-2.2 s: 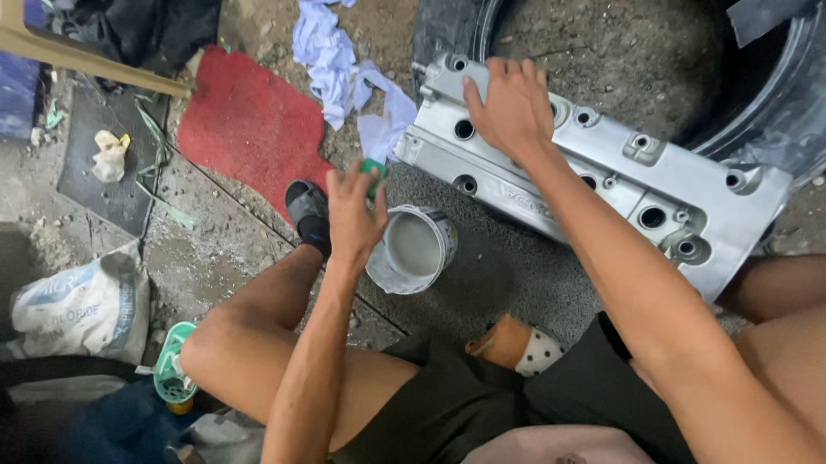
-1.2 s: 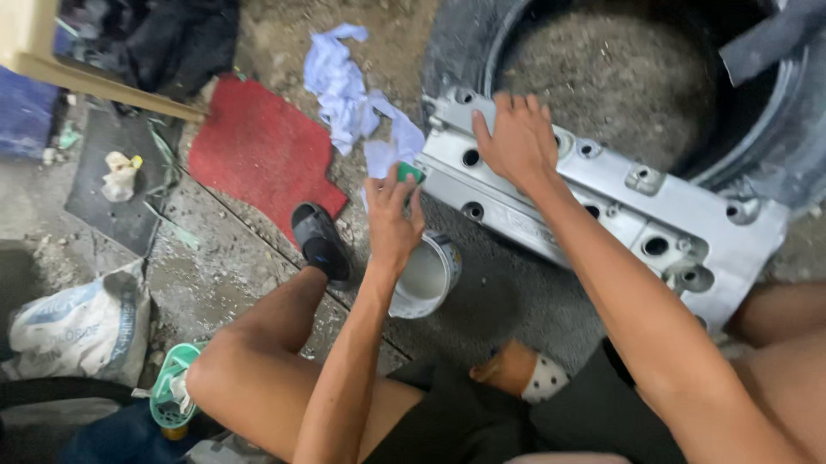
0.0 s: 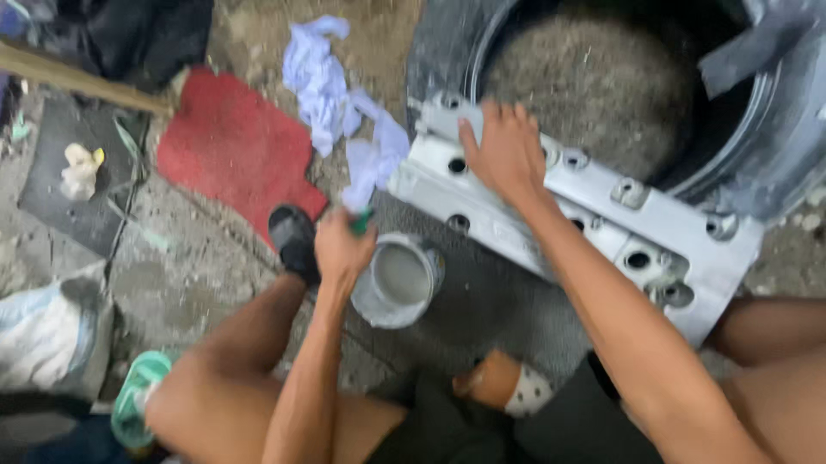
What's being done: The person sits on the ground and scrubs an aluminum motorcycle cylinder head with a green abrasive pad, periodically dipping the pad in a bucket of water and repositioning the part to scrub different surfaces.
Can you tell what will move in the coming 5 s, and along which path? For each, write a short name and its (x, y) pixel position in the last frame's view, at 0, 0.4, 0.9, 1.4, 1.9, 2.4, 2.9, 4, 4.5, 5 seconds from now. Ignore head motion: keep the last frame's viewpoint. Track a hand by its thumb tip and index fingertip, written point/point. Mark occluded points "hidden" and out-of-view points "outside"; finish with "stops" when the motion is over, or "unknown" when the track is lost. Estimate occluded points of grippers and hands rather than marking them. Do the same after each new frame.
green abrasive pad with black sandpaper: (361, 222) (404, 268) (365, 226) (391, 174) (389, 173) (383, 172) (383, 163) (387, 163) (387, 199) (386, 190)
left hand: (376, 219)/(359, 210) (418, 260)/(408, 249) (383, 233)/(369, 230) (399, 187)/(395, 169) (382, 195)/(392, 159) (380, 199)/(401, 173) (387, 200)/(395, 173) (383, 199)/(395, 177) (382, 243)/(391, 210) (396, 199)/(388, 189)

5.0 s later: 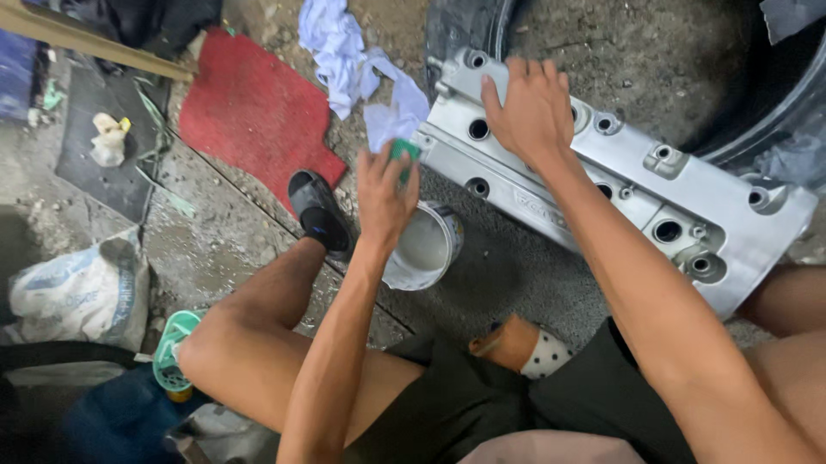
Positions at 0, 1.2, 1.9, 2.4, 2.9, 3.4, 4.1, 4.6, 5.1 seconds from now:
silver aluminum Honda valve cover: (610, 183) (613, 174) (576, 181) (548, 194) (531, 88) (450, 38) (477, 60) (475, 51) (494, 69)
green abrasive pad with black sandpaper: (404, 155) (419, 111) outside (791, 8) outside outside outside outside (596, 70)
left hand: (414, 164)/(406, 153) (438, 126)/(406, 101) (568, 184)/(617, 91) (544, 177)/(589, 151) (500, 80)/(511, 28) (440, 41)/(402, 51) (468, 71)/(405, 66) (485, 49)/(458, 16) (582, 53)/(583, 38)
right hand: (484, 79)/(509, 65) (469, 85)/(474, 70) outside outside outside outside outside outside (573, 116)/(607, 59)

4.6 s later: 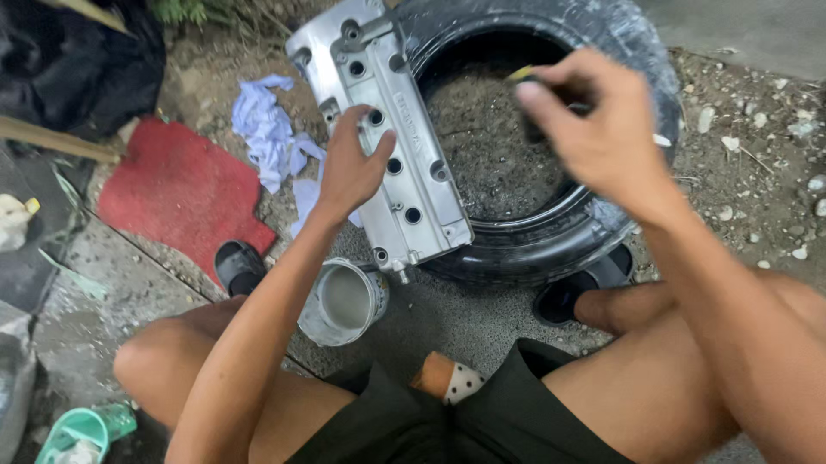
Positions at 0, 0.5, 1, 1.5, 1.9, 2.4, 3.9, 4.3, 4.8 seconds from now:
silver aluminum Honda valve cover: (381, 135) (386, 145) (381, 137) (395, 157) (394, 158) (386, 158) (372, 134) stops
green abrasive pad with black sandpaper: (542, 101) (460, 146) (517, 258) (510, 278) (499, 281) (570, 259) (548, 258) (531, 248) (533, 248)
left hand: (389, 134)/(367, 111) (449, 135)/(453, 126) (445, 252)/(484, 196) (460, 279)/(472, 233) (462, 277)/(475, 231) (470, 282)/(513, 222) (512, 277)/(542, 223) (517, 268)/(551, 224) (511, 259)/(546, 231)
right hand: (524, 96)/(534, 85) (449, 177)/(462, 138) (503, 259)/(512, 250) (493, 289)/(497, 275) (484, 291)/(489, 279) (580, 253)/(585, 245) (577, 269)/(592, 266) (552, 268)/(550, 251) (543, 248)/(568, 233)

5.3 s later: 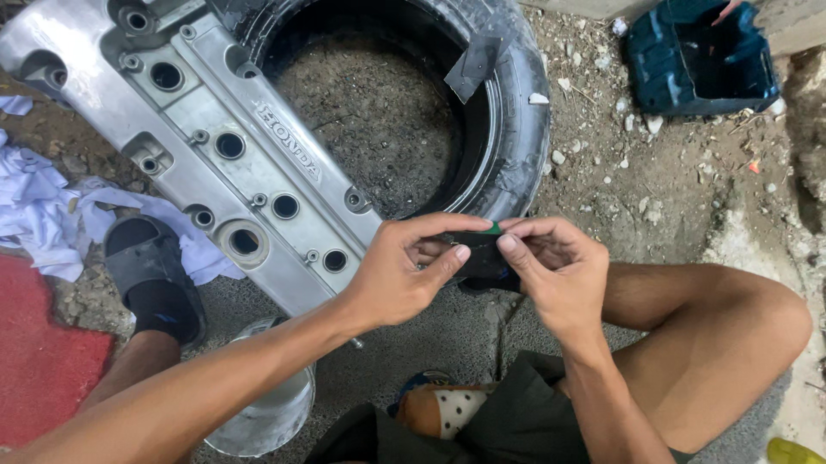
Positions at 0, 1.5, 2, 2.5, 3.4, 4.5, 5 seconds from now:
green abrasive pad with black sandpaper: (480, 246) (504, 276) (535, 234) (549, 238) (468, 241) (461, 235) (469, 243)
left hand: (467, 257)/(488, 227) (482, 258)/(485, 246) (511, 214)/(508, 203) (534, 269)/(544, 230) (461, 282)/(449, 254) (438, 265)/(445, 236) (450, 274)/(451, 252)
right hand: (506, 238)/(510, 229) (517, 300)/(537, 285) (529, 260)/(550, 258) (522, 263)/(543, 263) (470, 268)/(489, 257) (448, 267)/(482, 236) (458, 287)/(492, 239)

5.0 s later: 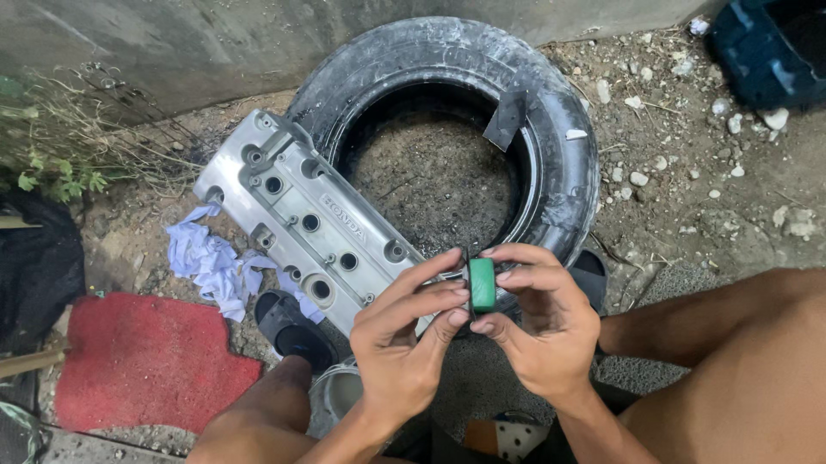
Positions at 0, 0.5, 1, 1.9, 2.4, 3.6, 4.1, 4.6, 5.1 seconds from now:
silver aluminum Honda valve cover: (314, 229) (314, 229) (314, 229) (314, 229) (314, 229) (334, 242) (342, 245) (349, 246) (350, 248)
green abrasive pad with black sandpaper: (481, 284) (474, 288) (482, 295) (478, 307) (481, 305) (497, 313) (503, 310) (510, 311) (502, 306)
left hand: (465, 312)/(462, 293) (467, 321)/(456, 292) (478, 329)/(465, 292) (478, 339)/(457, 318) (472, 333)/(465, 311) (441, 326)/(449, 272) (448, 326)/(457, 272) (452, 323)/(464, 268) (453, 317)/(462, 265)
right hand: (476, 323)/(503, 279) (482, 316)/(493, 292) (489, 320)/(500, 305) (486, 360)/(498, 323) (480, 350)/(497, 313) (486, 323)/(495, 316) (494, 321)/(503, 314) (495, 322)/(502, 314) (486, 317)/(488, 309)

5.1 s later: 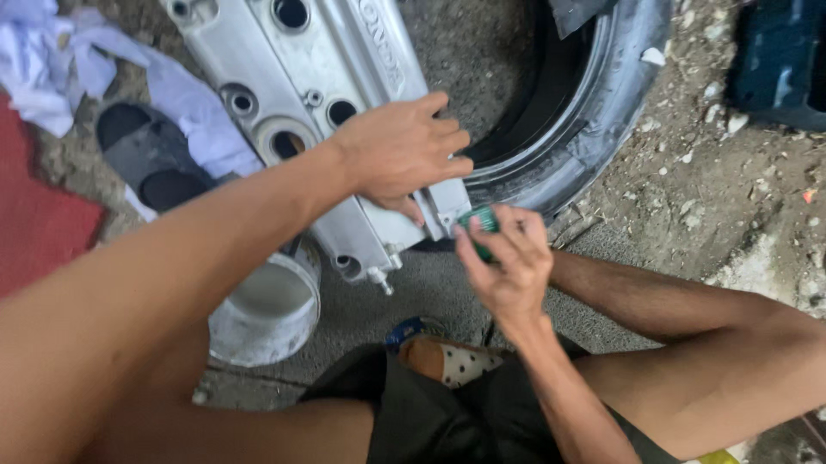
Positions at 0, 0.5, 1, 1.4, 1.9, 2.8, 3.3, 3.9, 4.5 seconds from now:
silver aluminum Honda valve cover: (323, 90) (328, 98) (329, 104) (328, 105) (329, 105) (329, 101) (330, 97) (306, 44) (318, 59)
green abrasive pad with black sandpaper: (480, 229) (495, 225) (486, 225) (466, 239) (470, 238) (503, 207) (523, 193) (501, 208) (455, 199)
left hand: (413, 223)/(447, 166) (410, 221)/(446, 163) (414, 222)/(452, 165) (414, 220)/(449, 164) (415, 222)/(448, 163) (417, 221)/(453, 161) (420, 220)/(462, 160) (417, 166)/(445, 101) (337, 15)/outside
right hand: (456, 236)/(465, 229) (479, 231)/(492, 216) (461, 238)/(470, 232) (475, 227)/(480, 216) (466, 240)/(473, 237) (486, 212)/(499, 217) (490, 204)/(497, 207) (484, 216)/(500, 201) (432, 198)/(444, 183)

